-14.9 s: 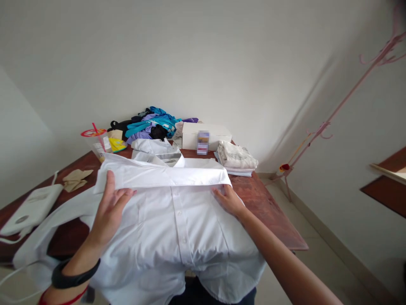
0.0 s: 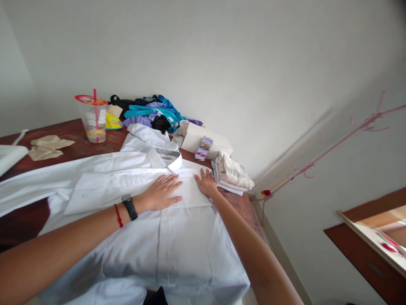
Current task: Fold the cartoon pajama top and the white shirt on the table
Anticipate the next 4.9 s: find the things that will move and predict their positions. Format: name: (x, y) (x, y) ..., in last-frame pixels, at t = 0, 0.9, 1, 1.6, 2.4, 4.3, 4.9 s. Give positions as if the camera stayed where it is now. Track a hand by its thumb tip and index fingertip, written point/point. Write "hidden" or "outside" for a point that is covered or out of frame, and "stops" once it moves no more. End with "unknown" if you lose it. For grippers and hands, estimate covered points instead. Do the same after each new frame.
left hand: (182, 198)/(183, 184) (181, 198)/(182, 183) (181, 198)/(182, 183) (144, 213)/(153, 193) (80, 231)/(88, 209) (113, 198)/(113, 173) unknown

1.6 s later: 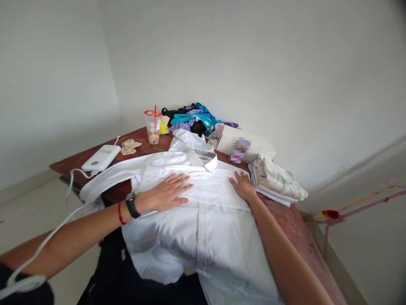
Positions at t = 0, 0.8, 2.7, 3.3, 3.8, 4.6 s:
left hand: (187, 200)/(194, 185) (150, 201)/(153, 188) (167, 183)/(167, 164) unknown

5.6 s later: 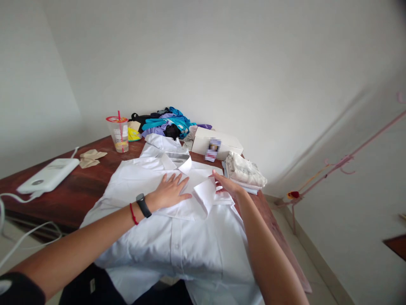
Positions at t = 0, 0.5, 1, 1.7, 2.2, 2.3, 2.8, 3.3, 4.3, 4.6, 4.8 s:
white long-sleeved button-up shirt: (176, 219) (175, 222) (175, 223) (175, 218) (176, 215) (176, 214) (176, 215) (174, 214) (176, 209) stops
left hand: (190, 195)/(189, 179) (128, 197)/(132, 181) (94, 206)/(94, 208) (154, 173)/(156, 170) (142, 163)/(133, 165) (140, 167)/(134, 162) (149, 193)/(156, 180) (148, 185)/(152, 172) (196, 191)/(201, 182) (194, 187)/(196, 178) (193, 187)/(196, 178)
right hand: (212, 171)/(206, 179) (214, 185)/(213, 188) (218, 188)/(215, 179) (217, 194)/(220, 193) (217, 172)/(219, 172) (215, 174)/(217, 172) (220, 188)/(219, 187) (223, 185)/(223, 184) (203, 179)/(207, 187) stops

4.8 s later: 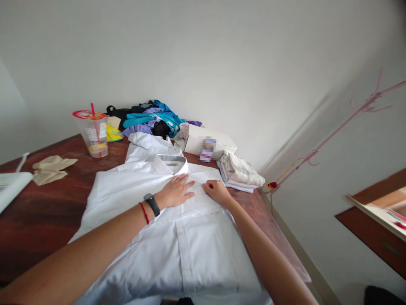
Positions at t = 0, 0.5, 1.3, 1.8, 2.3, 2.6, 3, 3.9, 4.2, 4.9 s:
white long-sleeved button-up shirt: (178, 222) (179, 222) (179, 222) (178, 224) (179, 223) (178, 224) (176, 228) stops
left hand: (194, 194)/(195, 182) (194, 194)/(194, 182) (196, 198)/(200, 189) (201, 209)/(204, 191) (201, 209)/(204, 192) (185, 210)/(187, 194) (138, 209)/(137, 190) (89, 235)/(95, 209) (113, 205)/(104, 183) (137, 181)/(130, 172)
right hand: (204, 185)/(210, 192) (204, 185)/(210, 191) (204, 185)/(210, 192) (203, 185)/(209, 192) (204, 185)/(209, 192) (204, 184)/(209, 192) (204, 185)/(209, 192) (206, 182)/(209, 190) (205, 183)/(208, 190) (214, 178)/(214, 185)

